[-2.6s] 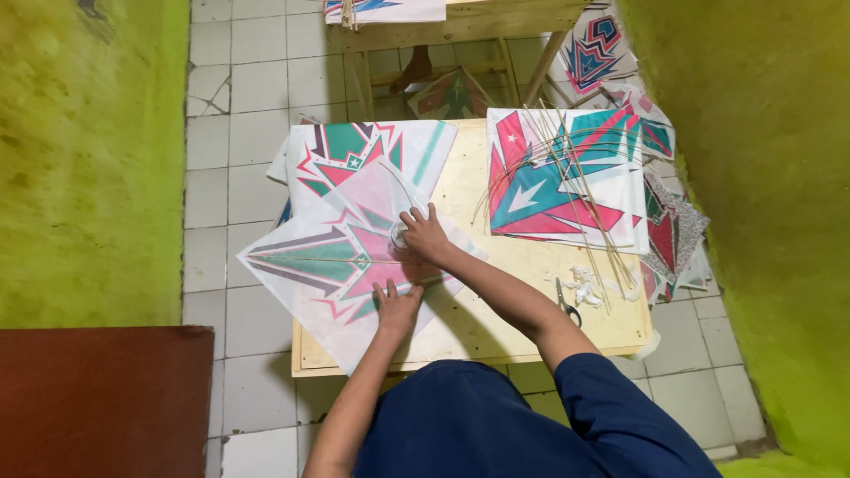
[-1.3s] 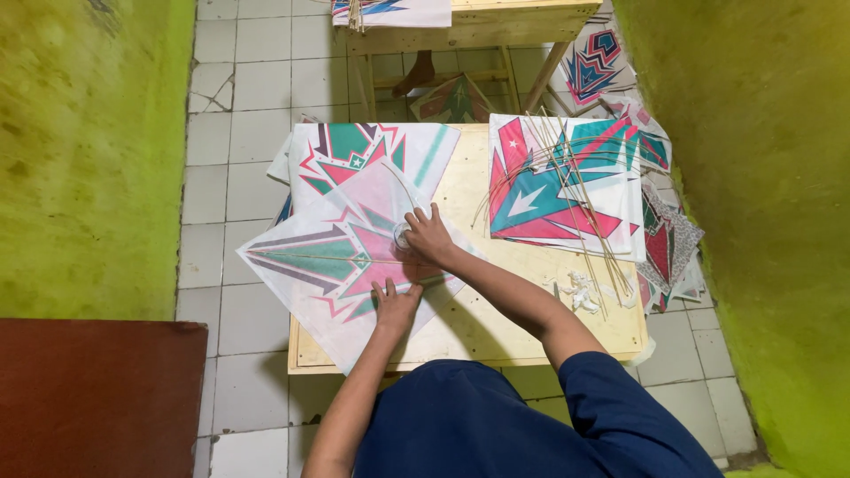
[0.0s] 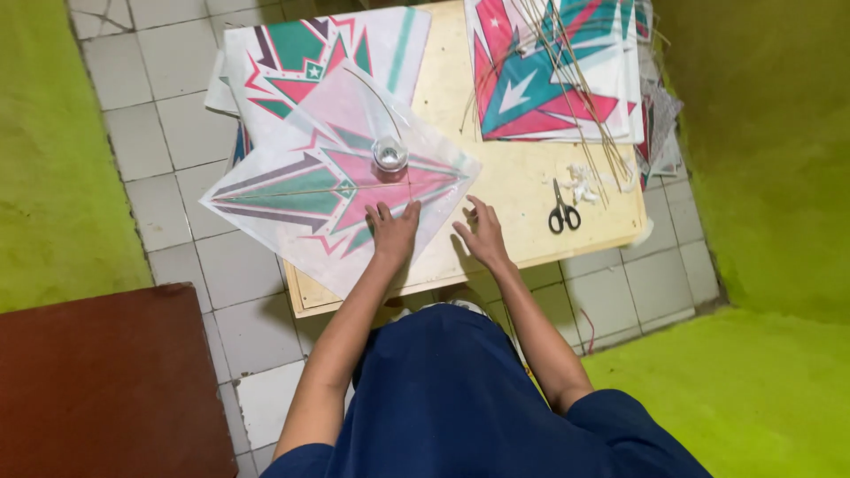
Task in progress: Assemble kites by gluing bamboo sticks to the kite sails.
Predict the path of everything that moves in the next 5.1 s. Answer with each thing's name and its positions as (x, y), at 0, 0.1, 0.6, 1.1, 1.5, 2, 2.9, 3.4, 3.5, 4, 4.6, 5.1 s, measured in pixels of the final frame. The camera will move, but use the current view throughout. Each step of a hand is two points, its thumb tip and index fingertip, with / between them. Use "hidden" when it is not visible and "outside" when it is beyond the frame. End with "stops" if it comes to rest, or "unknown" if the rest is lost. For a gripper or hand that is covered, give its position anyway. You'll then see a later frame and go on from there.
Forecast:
right hand: (455, 225)/(468, 196) (446, 239)/(458, 208) (430, 243)/(438, 217) (430, 236)/(440, 214) (423, 245)/(432, 224) (427, 237)/(434, 223) (422, 240)/(432, 225) (427, 234)/(436, 221) (424, 241)/(432, 226) (426, 234)/(436, 219) (419, 241)/(429, 221) (413, 261)/(420, 243)

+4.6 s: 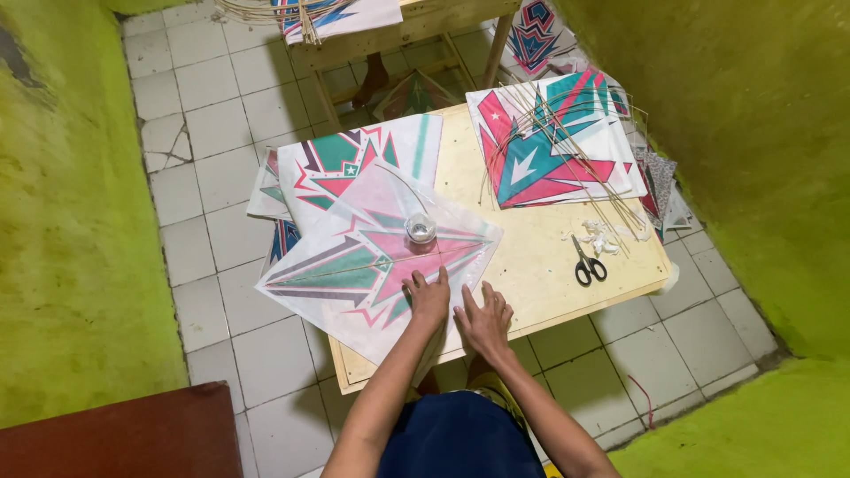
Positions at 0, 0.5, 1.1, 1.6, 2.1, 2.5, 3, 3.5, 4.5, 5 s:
right hand: (456, 307)/(463, 288) (453, 328)/(457, 309) (450, 327)/(455, 310) (451, 316)/(458, 298) (453, 314)/(460, 291) (453, 328)/(455, 311) (452, 326)/(455, 309) (453, 329)/(457, 311) (444, 258)/(451, 243) (436, 244)/(433, 232)

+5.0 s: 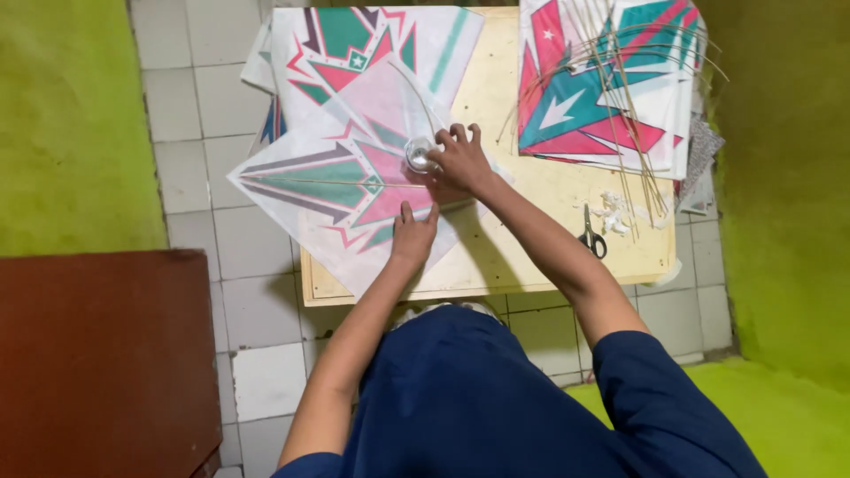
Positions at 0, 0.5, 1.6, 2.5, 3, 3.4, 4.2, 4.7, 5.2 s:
left hand: (419, 235)/(432, 204) (422, 236)/(436, 200) (423, 252)/(430, 219) (416, 241)/(431, 229) (415, 241)/(432, 230) (416, 242)/(431, 230) (412, 240)/(431, 231) (422, 251)/(430, 230) (422, 251)/(430, 230)
right hand: (433, 174)/(432, 159) (438, 167)/(437, 154) (475, 244)/(489, 210) (431, 277)/(431, 245) (423, 268)/(435, 247) (412, 277)/(426, 257) (413, 272)/(427, 254) (409, 283)/(420, 270) (399, 290)/(414, 276)

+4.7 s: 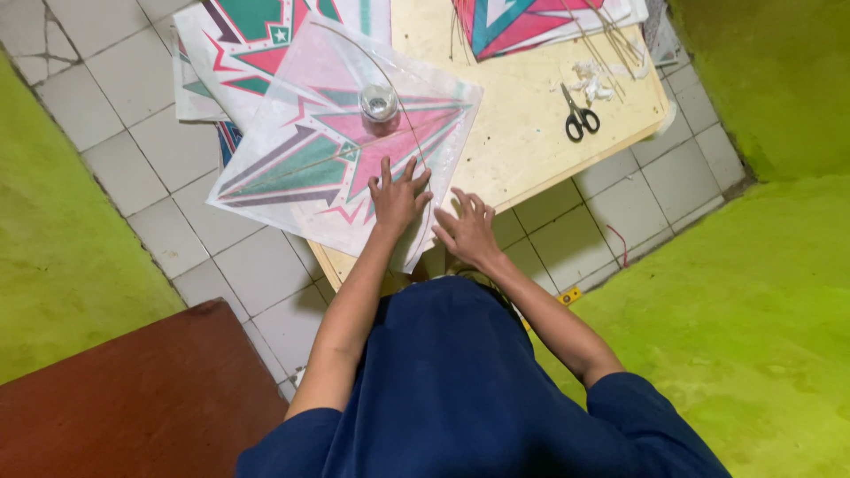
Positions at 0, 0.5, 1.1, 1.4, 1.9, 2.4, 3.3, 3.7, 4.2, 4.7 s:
small clear glue jar: (380, 106) (380, 106) (380, 106) (380, 106) (380, 106) (380, 106) (380, 106) (380, 106) (382, 104) (403, 109)
left hand: (431, 194)/(430, 172) (430, 194)/(429, 171) (432, 194)/(429, 171) (430, 193)/(429, 171) (428, 187)/(430, 172) (433, 191)/(430, 170) (435, 191)/(424, 159) (433, 178)/(424, 160) (430, 167)/(426, 155) (419, 122)/(377, 99)
right hand: (432, 227)/(436, 212) (425, 238)/(433, 221) (422, 233)/(433, 224) (423, 226)/(433, 205) (432, 213)/(438, 191) (457, 173)/(453, 158) (467, 121)/(466, 107) (421, 108)/(414, 84) (398, 117)/(390, 105) (419, 126)/(406, 93)

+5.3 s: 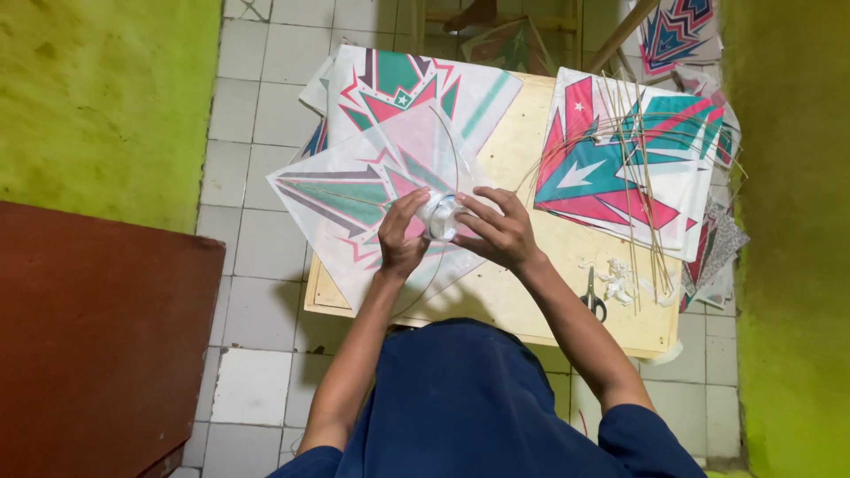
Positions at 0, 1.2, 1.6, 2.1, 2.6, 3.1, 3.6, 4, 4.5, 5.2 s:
small clear glue jar: (442, 218) (434, 226) (389, 216) (380, 222) (357, 222) stops
translucent diamond kite with bamboo frame: (396, 212) (396, 212) (399, 210) (392, 210) (392, 210) (393, 207) (396, 205) (402, 193) stops
left hand: (441, 214)/(430, 195) (438, 246)/(431, 219) (393, 235)/(388, 209) (394, 258)/(377, 209) (377, 348)/(369, 344) (374, 327)/(368, 331) (377, 321)/(371, 328) (389, 311)/(385, 317) (377, 324)/(385, 312) (375, 325)/(383, 310)
right hand: (450, 233)/(458, 219) (451, 245)/(450, 229) (467, 258)/(489, 233) (456, 337)/(478, 329) (419, 341)/(442, 334) (399, 321)/(420, 309) (401, 324)/(424, 315) (415, 330)/(441, 322) (408, 313)/(429, 288) (403, 297)/(428, 282)

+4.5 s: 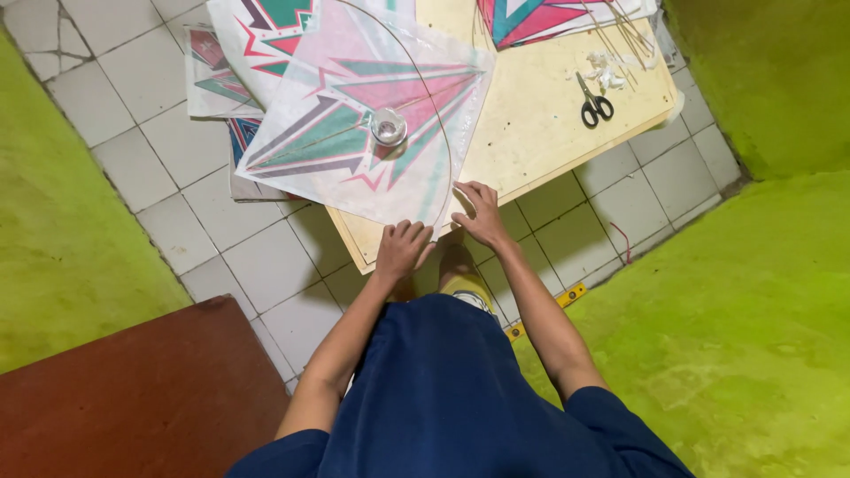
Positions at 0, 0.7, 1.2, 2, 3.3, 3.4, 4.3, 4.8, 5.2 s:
right hand: (452, 217)/(454, 185) (438, 208)/(449, 182) (435, 199)/(450, 175) (434, 209)/(448, 187) (453, 232)/(442, 203) (451, 237)/(442, 212) (417, 158)/(404, 135) (405, 136)/(399, 123) (405, 133)/(397, 118)

